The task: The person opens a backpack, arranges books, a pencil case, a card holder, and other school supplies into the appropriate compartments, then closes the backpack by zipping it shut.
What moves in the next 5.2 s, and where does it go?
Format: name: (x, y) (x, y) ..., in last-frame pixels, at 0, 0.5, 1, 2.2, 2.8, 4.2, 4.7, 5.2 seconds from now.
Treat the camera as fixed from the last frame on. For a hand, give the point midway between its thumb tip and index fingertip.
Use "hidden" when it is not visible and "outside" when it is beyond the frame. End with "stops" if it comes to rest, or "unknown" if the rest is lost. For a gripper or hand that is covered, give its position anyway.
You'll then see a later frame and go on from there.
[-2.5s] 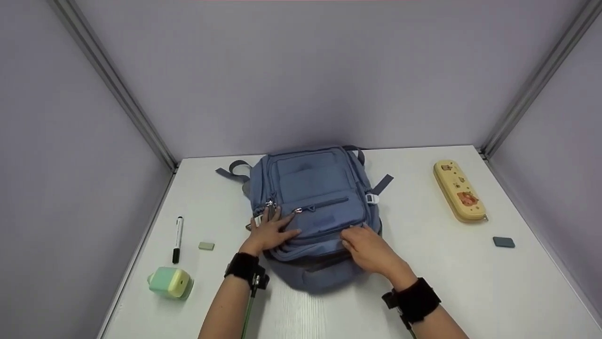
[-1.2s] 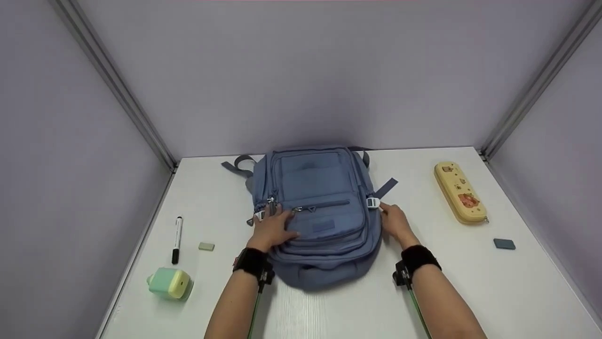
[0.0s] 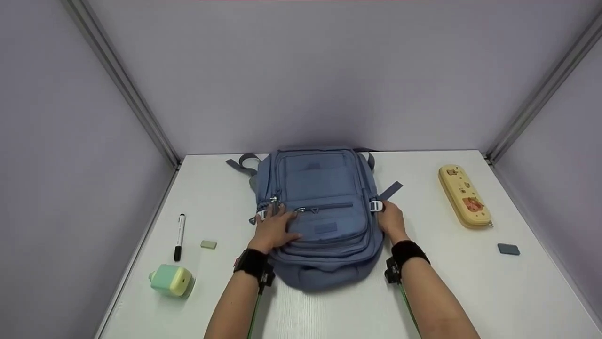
left hand: (298, 224) (298, 223) (298, 223) (322, 241) (328, 240) (326, 232) (326, 231) (319, 234)
right hand: (379, 208) (381, 213) (385, 221) (387, 242) (386, 239) (360, 264) (335, 269) (335, 272)

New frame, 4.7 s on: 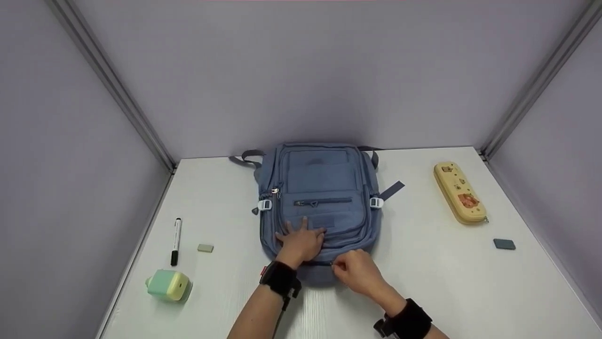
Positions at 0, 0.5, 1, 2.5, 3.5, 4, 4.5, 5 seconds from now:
left hand: (323, 232) (316, 234) (319, 265) (289, 261) (284, 260) (268, 254) (258, 242) (255, 232)
right hand: (333, 269) (332, 272) (327, 270) (343, 252) (310, 256) (313, 260) (312, 261) (317, 273)

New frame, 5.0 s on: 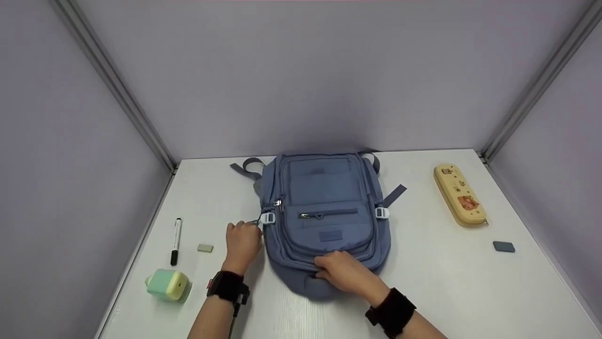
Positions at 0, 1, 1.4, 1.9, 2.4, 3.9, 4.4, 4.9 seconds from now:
left hand: (255, 235) (253, 220) (253, 217) (268, 202) (274, 204) (273, 213) (273, 223) (273, 234)
right hand: (317, 276) (319, 281) (322, 277) (342, 233) stops

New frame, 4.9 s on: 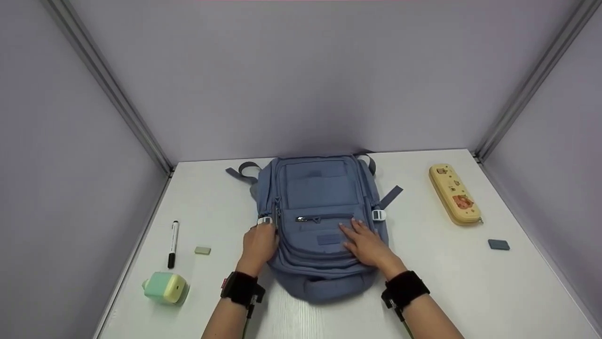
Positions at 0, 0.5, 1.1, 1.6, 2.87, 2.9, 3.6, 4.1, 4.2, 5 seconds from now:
left hand: (270, 235) (270, 237) (278, 251) (282, 262) (281, 250) (281, 250) (281, 250) (280, 251) (280, 251) (322, 263)
right hand: (341, 235) (341, 235) (341, 235) (340, 234) (287, 268) (286, 268) (303, 267) (327, 269) (332, 267) (339, 266)

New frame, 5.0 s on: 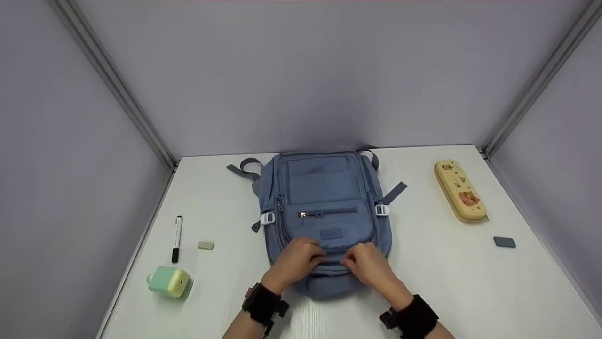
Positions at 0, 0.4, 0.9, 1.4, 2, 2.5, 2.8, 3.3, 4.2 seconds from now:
left hand: (324, 259) (323, 264) (322, 262) (321, 264) (321, 265) (320, 266) (320, 266) (319, 267) (311, 264)
right hand: (341, 262) (346, 267) (374, 259) (385, 243) (382, 225) (380, 211) (378, 206) (377, 195) (338, 240)

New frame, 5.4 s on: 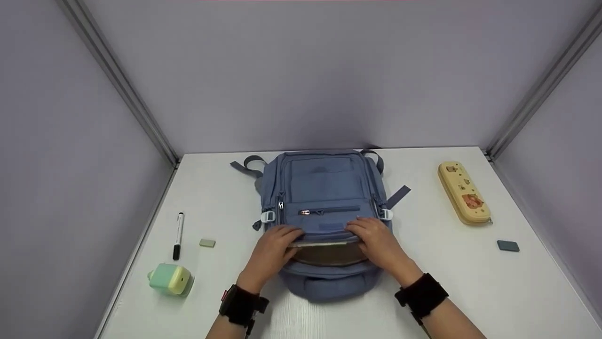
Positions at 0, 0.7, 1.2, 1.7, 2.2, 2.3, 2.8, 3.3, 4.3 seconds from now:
green and yellow pencil sharpener: (169, 279) (169, 279) (169, 279) (169, 279) (173, 281) (173, 281) (176, 282) (193, 276) (296, 230)
left hand: (301, 239) (293, 211) (276, 218) (198, 249) (178, 264) (178, 268) (176, 273) (194, 266) (300, 230)
right hand: (352, 234) (365, 220) (362, 198) (360, 194) (361, 189) (362, 188) (362, 187) (361, 185) (361, 172)

